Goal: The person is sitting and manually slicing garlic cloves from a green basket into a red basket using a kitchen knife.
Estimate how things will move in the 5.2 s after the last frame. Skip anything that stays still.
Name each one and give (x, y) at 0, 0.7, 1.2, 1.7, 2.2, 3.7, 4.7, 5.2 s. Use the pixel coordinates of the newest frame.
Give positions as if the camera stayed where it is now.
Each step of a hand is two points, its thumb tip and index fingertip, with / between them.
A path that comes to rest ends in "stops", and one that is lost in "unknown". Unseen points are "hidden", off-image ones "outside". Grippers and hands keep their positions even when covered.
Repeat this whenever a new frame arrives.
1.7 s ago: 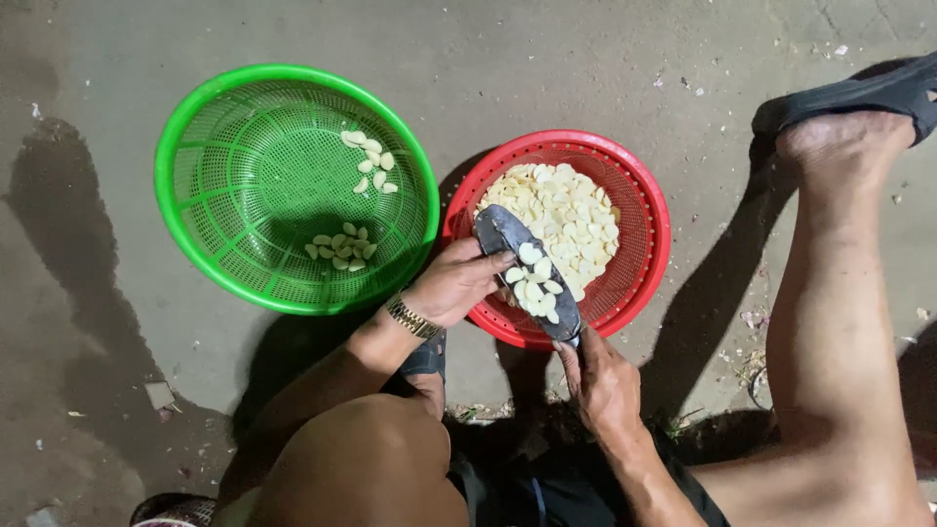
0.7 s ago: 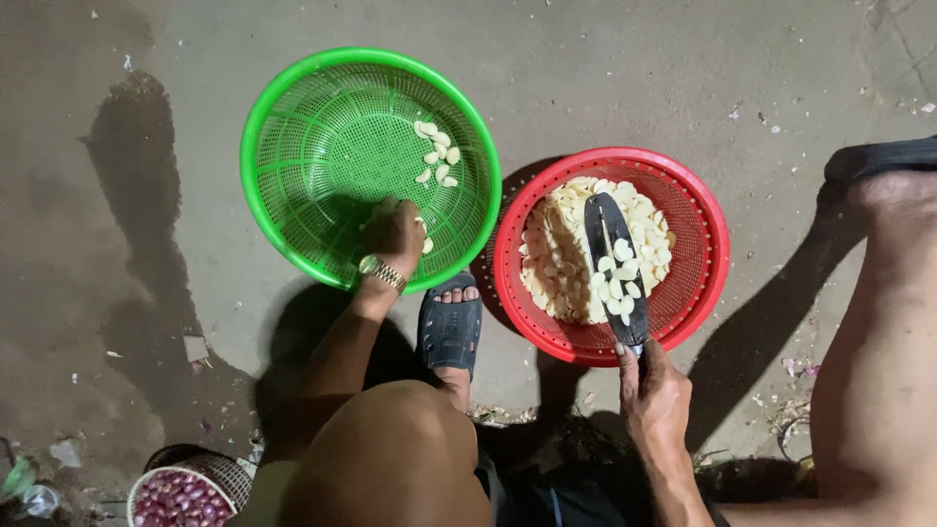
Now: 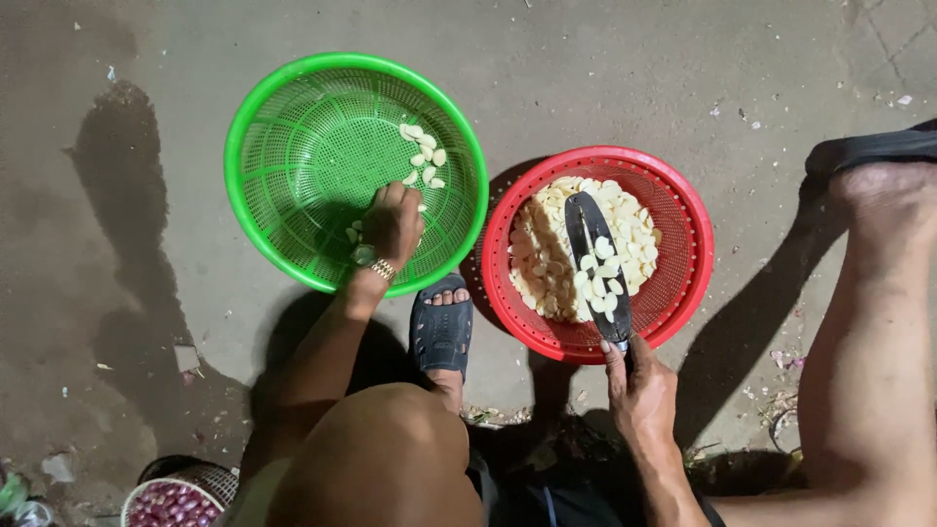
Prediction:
dark slotted slicing knife: (600, 274) (568, 283) (565, 284) (601, 269) (599, 268) (594, 274) (583, 279) (581, 277)
left hand: (418, 212)/(417, 201) (529, 266)/(511, 269) (553, 258)/(569, 247) (537, 262)/(546, 247) (397, 229)/(388, 228) (567, 270)/(574, 262) (561, 260)/(566, 266) (568, 261)/(579, 246)
right hand: (607, 346)/(615, 335) (587, 356)/(605, 357) (585, 356)/(604, 344) (608, 342)/(619, 330) (608, 340)/(616, 334) (599, 345)/(613, 344) (598, 352)/(614, 348) (599, 350)/(611, 336)

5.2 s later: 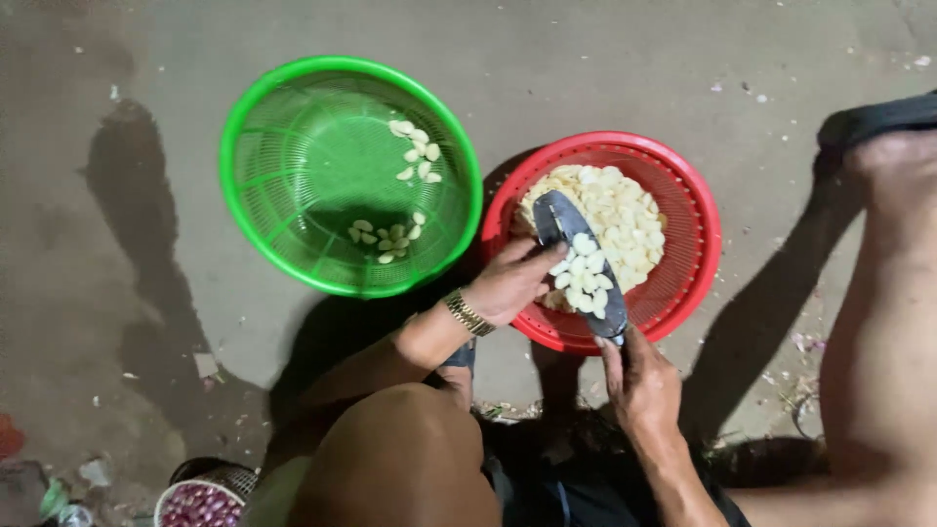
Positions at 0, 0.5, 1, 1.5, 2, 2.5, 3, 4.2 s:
dark slotted slicing knife: (583, 268) (608, 257) (599, 259) (570, 286) (584, 263) (587, 269) (587, 270) (615, 252)
left hand: (565, 253)/(577, 237) (367, 228)/(357, 220) (392, 211)/(390, 203) (528, 217)/(565, 220) (568, 258)/(572, 269) (581, 245)/(586, 257) (571, 249)/(584, 256) (398, 243)/(396, 230)
right hand: (603, 342)/(616, 327) (616, 334)/(621, 330) (607, 336)/(620, 346) (588, 353)/(613, 341) (603, 342)/(622, 335) (607, 347)/(627, 343) (603, 347)/(625, 339) (620, 329)/(633, 332)

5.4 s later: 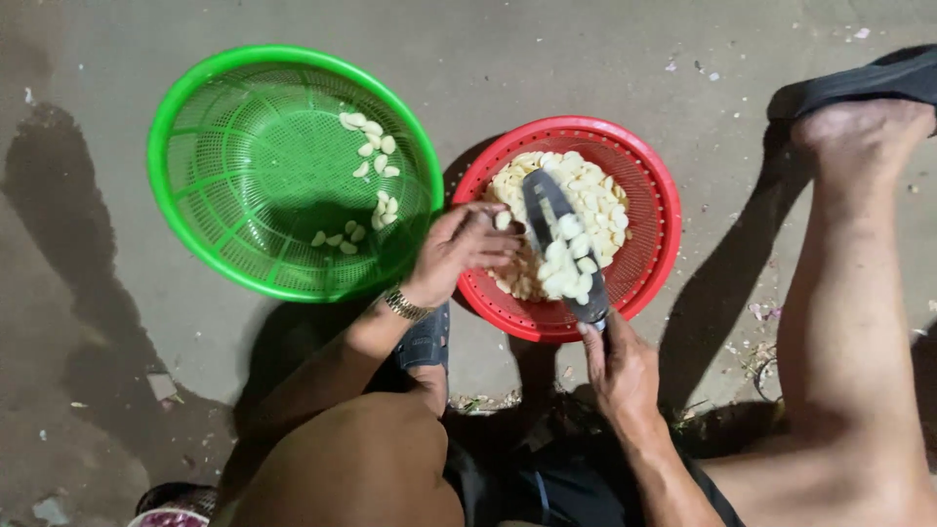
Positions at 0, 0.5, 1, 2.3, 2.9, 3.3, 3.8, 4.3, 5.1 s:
dark slotted slicing knife: (567, 250) (569, 248) (544, 266) (572, 249) (538, 263) (546, 259) (547, 266) (550, 262) (594, 237)
left hand: (488, 214)/(502, 208) (521, 245)/(537, 250) (532, 245)/(541, 242) (325, 240)/(315, 237) (427, 208)/(437, 199) (508, 238)/(507, 259) (537, 236)/(533, 246) (540, 248)/(543, 251) (365, 245)/(357, 243)
right hand: (577, 327)/(592, 325) (576, 323)/(593, 316) (569, 334)/(584, 332) (587, 322)/(597, 315) (568, 333)/(582, 312) (571, 332)/(588, 321) (573, 339)/(592, 326) (574, 335)/(591, 324) (601, 320)/(603, 319)

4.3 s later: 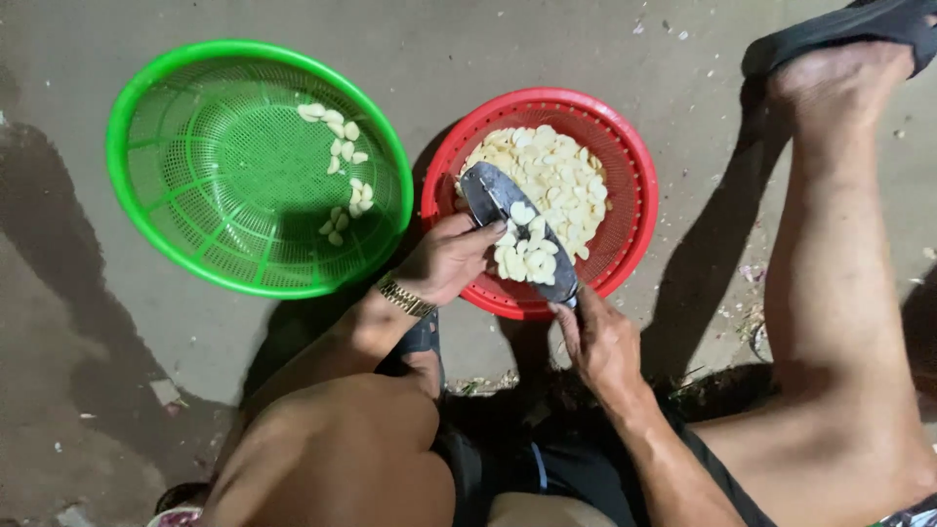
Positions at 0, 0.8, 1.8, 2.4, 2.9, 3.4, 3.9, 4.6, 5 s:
dark slotted slicing knife: (521, 237) (562, 208) (538, 218) (515, 240) (516, 241) (528, 229) (527, 229) (549, 216) (525, 232)
left hand: (504, 223)/(508, 226) (341, 238)/(333, 236) (347, 206)/(349, 205) (478, 217)/(483, 216) (492, 218)/(509, 207) (497, 216)/(489, 232) (500, 217)/(501, 218) (360, 208)/(360, 198) (425, 190)/(435, 187)
right hand: (550, 308)/(568, 296) (574, 290)/(578, 290) (551, 299)/(563, 272) (546, 310)/(563, 284) (549, 309)/(565, 283) (557, 300)/(575, 295) (556, 301)/(574, 291) (567, 293)/(576, 291) (553, 302)/(566, 292)

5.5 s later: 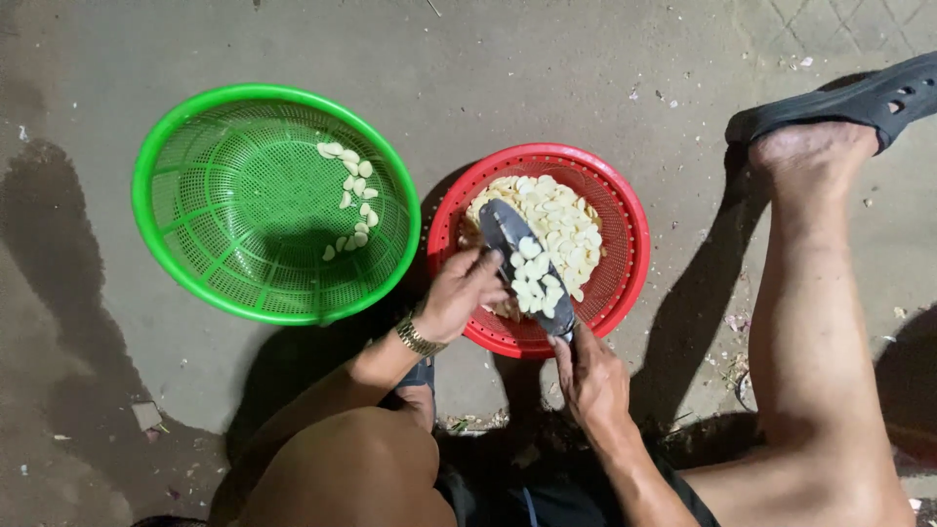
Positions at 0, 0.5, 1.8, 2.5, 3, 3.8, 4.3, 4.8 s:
dark slotted slicing knife: (530, 272) (526, 273) (537, 270) (547, 264) (529, 274) (547, 264) (523, 284) (527, 278)
peeled garlic clove: hidden hidden hidden hidden (462, 240) (514, 267) hidden hidden
left hand: (497, 256)/(500, 273) (501, 263)/(501, 270) (504, 263)/(503, 253) (365, 247)/(359, 243) (446, 228)/(466, 231) (499, 266)/(520, 261) (496, 253)/(483, 273) (503, 267)/(515, 263)

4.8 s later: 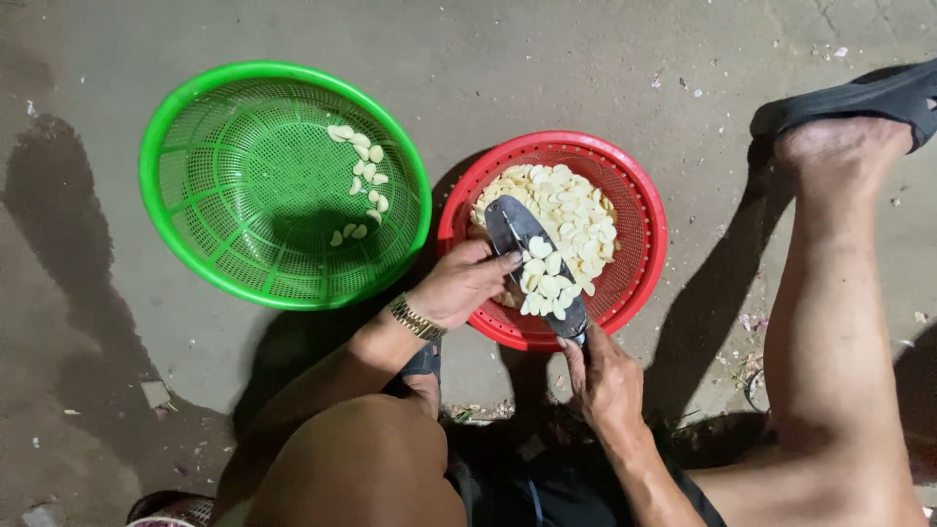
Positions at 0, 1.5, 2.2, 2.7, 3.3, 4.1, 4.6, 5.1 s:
dark slotted slicing knife: (539, 271) (551, 371) (542, 287) (534, 268) (546, 276) (572, 257) (586, 249) (556, 267)
left hand: (515, 258)/(527, 255) (167, 267)/(183, 258) (464, 281)/(477, 254) (480, 209)/(506, 207) (520, 253)/(523, 257) (528, 270)/(532, 263) (383, 231)/(382, 218) (459, 227)/(464, 223)
right hand: (562, 342)/(578, 332) (845, 468)/(845, 426) (570, 304)/(578, 289) (565, 326)/(576, 308) (576, 341)/(587, 331) (590, 327)/(609, 309) (600, 321)/(610, 318) (582, 329)/(597, 320)

